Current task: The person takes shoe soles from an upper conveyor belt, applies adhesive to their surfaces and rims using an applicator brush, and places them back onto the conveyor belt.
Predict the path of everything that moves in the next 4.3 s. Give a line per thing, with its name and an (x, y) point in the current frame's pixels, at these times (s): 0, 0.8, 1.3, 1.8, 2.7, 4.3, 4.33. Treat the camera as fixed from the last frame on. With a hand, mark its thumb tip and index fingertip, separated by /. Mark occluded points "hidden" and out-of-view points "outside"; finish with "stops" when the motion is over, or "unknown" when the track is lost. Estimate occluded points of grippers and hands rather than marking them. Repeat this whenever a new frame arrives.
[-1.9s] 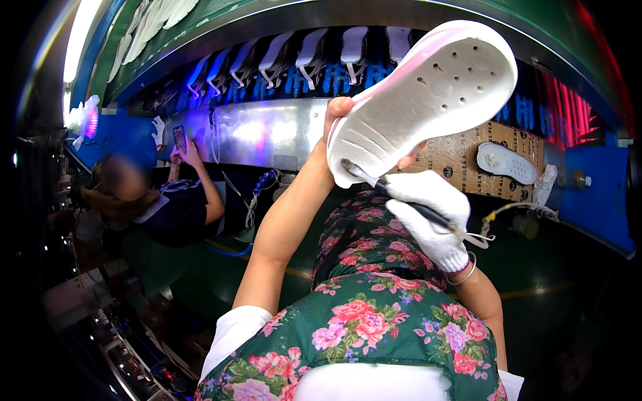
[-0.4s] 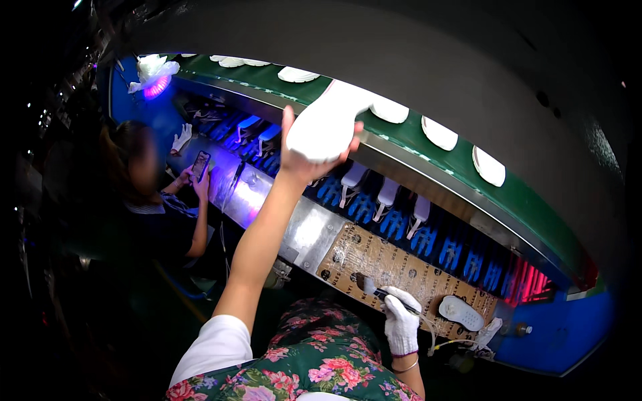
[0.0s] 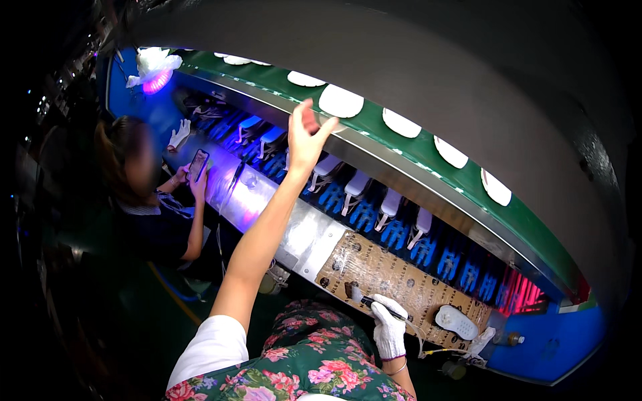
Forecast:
black-handled adhesive brush: (368, 301) (364, 301) (361, 296) (366, 297) (405, 291) (388, 296) (383, 299)
white shoe sole with pink trim: (306, 78) (306, 78) (312, 72) (267, 63) (308, 269) (385, 296) (384, 294)
left hand: (334, 120)/(312, 103) (304, 69)/(292, 56) (331, 84)/(318, 71) (279, 66)/(267, 55) (288, 213)/(303, 211) (352, 267)/(391, 275) (348, 265)/(390, 273)
right hand: (374, 306)/(376, 297) (371, 304)/(374, 297) (367, 300)/(369, 292) (374, 298)/(375, 292) (414, 299)/(417, 285) (390, 313)/(394, 304) (390, 315)/(395, 305)

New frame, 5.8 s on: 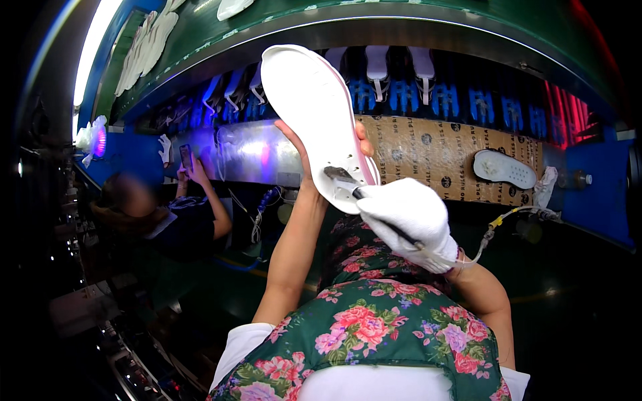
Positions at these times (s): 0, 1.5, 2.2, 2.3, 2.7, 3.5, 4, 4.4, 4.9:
black-handled adhesive brush: (361, 193) (358, 207) (365, 211) (391, 187) (405, 159) (393, 170) (398, 145) (389, 161) (408, 153)
white shoe sole with pink trim: (319, 125) (387, 173) (381, 156) (381, 145) (380, 158) (368, 144) (405, 152) (397, 144) (385, 142)
left hand: (269, 128)/(348, 110) (417, 141)/(405, 159) (401, 123)/(400, 140) (376, 99)/(405, 128) (369, 148)/(390, 141) (320, 159)/(389, 130) (370, 177)/(420, 163) (368, 167)/(421, 152) (347, 155)/(409, 136)
right hand: (368, 224)/(360, 214) (369, 226)/(363, 217) (380, 222)/(375, 205) (401, 201)/(398, 180) (409, 173)/(408, 154) (404, 197)/(404, 176) (404, 184)/(406, 156) (401, 189)/(408, 164) (408, 184)/(415, 167)

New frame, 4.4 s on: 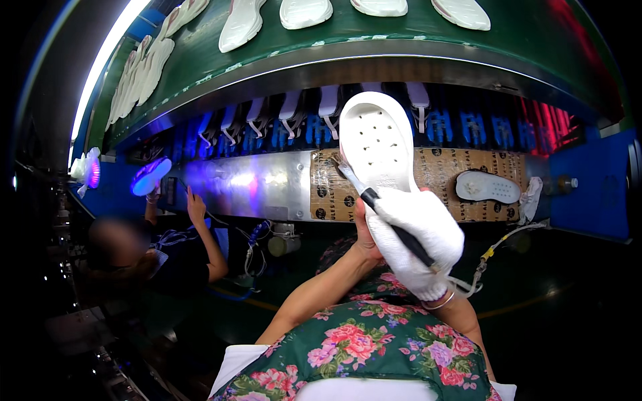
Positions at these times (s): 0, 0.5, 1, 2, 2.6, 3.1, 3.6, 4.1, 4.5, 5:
black-handled adhesive brush: (370, 197) (388, 188) (355, 216) (351, 243) (353, 244) (348, 252) (361, 231) (362, 223) (416, 165) (363, 242)
white shoe sole with pink trim: (381, 175) (369, 175) (351, 161) (345, 150) (381, 148) (405, 178) (389, 163) (372, 145) (369, 182) (323, 176)
left hand: (354, 200)/(405, 181) (334, 189)/(393, 167) (315, 182)/(390, 161) (297, 169)/(364, 136) (298, 154)/(389, 147) (345, 156)/(406, 163) (314, 152)/(395, 147) (302, 145)/(375, 131) (320, 175)/(380, 171) (288, 180)/(344, 165)
right hand: (383, 221)/(387, 200) (391, 215)/(395, 200) (368, 237)/(367, 224) (365, 255)/(361, 243) (366, 262)/(359, 252) (364, 268)/(354, 257) (365, 255)/(363, 239) (369, 246)/(365, 230) (417, 181)/(417, 166) (376, 250)/(369, 236)

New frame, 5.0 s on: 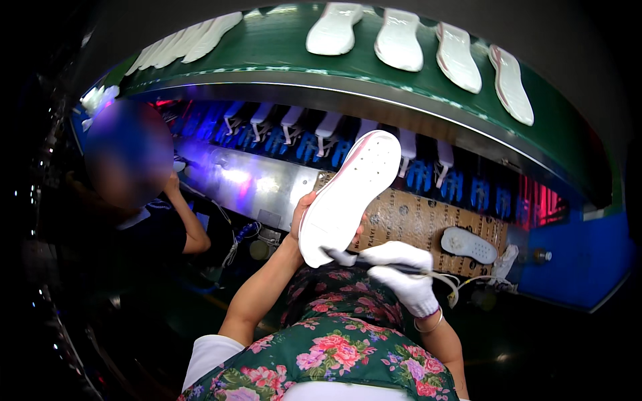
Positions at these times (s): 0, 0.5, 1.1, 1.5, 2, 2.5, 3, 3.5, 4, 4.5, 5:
black-handled adhesive brush: (363, 263) (381, 238) (366, 236) (364, 240) (362, 236) (364, 238) (367, 241) (395, 214) (365, 231) (353, 244) (348, 235)
white shoe sole with pink trim: (349, 196) (242, 87) (265, 49) (285, 29) stops
white shoe sole with pink trim: (213, 36) (213, 36) (213, 36) (213, 36) (179, 84) (270, 231) (338, 266) (371, 249) (360, 241) (347, 219) (342, 189)
left hand: (309, 190)/(361, 193) (205, 93)/(272, 63) (282, 59)/(247, 40) (252, 36)/(237, 30) (175, 117)/(164, 119) (226, 180)/(236, 170) (311, 232)/(362, 255) (333, 223)/(385, 223) (320, 211)/(378, 215) (302, 190)/(358, 188) (291, 167)/(368, 184)
right hand: (373, 273)/(370, 259) (387, 245)/(388, 233) (373, 244)/(376, 232) (370, 246)/(373, 235) (370, 241)/(372, 231) (372, 252)/(373, 234) (373, 258)/(378, 239) (393, 240)/(395, 226) (372, 255)/(371, 244) (361, 264)/(362, 250) (352, 261)/(350, 251)

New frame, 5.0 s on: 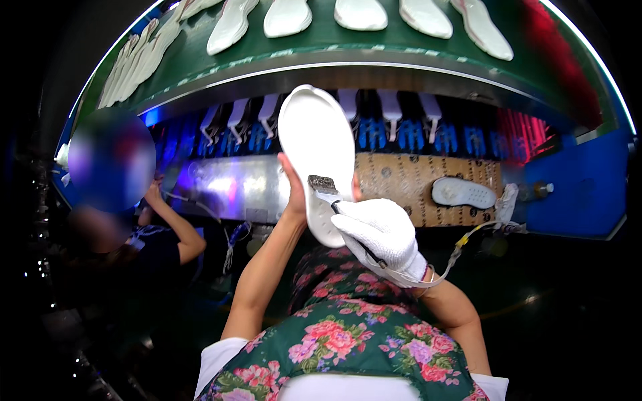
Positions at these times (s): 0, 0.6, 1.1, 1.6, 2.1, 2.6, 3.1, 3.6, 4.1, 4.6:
black-handled adhesive brush: (337, 207) (333, 219) (321, 244) (324, 231) (334, 225) (368, 183) (357, 214) (361, 205) (356, 184) (367, 180)
white shoe sole with pink trim: (319, 163) (305, 146) (331, 148) (362, 183) (354, 186) (333, 170) (344, 195) (347, 185) (367, 188) (359, 182)
left hand: (269, 157)/(347, 152) (255, 143)/(328, 130) (278, 124)/(359, 135) (361, 145)/(374, 165) (376, 160)/(367, 164) (318, 141)/(352, 141) (298, 177)/(344, 165) (302, 194)/(368, 178) (337, 202)/(379, 187) (323, 193)/(375, 182)
right hand: (348, 231)/(341, 221) (343, 241)/(337, 232) (337, 256)/(329, 246) (334, 249)/(325, 241) (343, 243)/(336, 234) (378, 197)/(379, 181) (365, 227)/(365, 213) (370, 226)/(371, 213) (364, 215)/(364, 195) (364, 209)/(369, 192)

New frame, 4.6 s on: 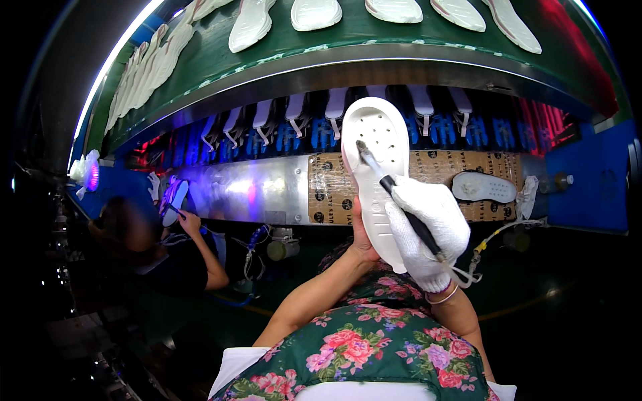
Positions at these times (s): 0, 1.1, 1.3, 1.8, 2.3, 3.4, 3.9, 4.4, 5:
black-handled adhesive brush: (388, 183) (352, 224) (357, 223) (360, 228) (360, 227) (349, 196) (362, 204) (355, 209) (359, 211)
white shoe sole with pink trim: (379, 183) (341, 155) (341, 150) (359, 144) (397, 159) (326, 177) (210, 67) (227, 63) (234, 47)
white shoe sole with pink trim: hidden hidden hidden hidden hidden (158, 65) (158, 65) (163, 79) (168, 92)
left hand: (344, 195)/(395, 182) (306, 170)/(376, 149) (298, 167)/(362, 140) (292, 157)/(371, 145) (313, 150)/(386, 150) (281, 185)/(328, 167) (181, 87)/(224, 54) (232, 56)/(215, 53) (173, 110)/(164, 111)
right hand: (386, 213)/(391, 197) (369, 237)/(365, 225) (366, 243)/(359, 235) (372, 242)/(370, 227) (369, 251)/(361, 239) (361, 202)/(356, 189) (374, 209)/(371, 196) (364, 211)/(362, 199) (367, 211)/(367, 201)

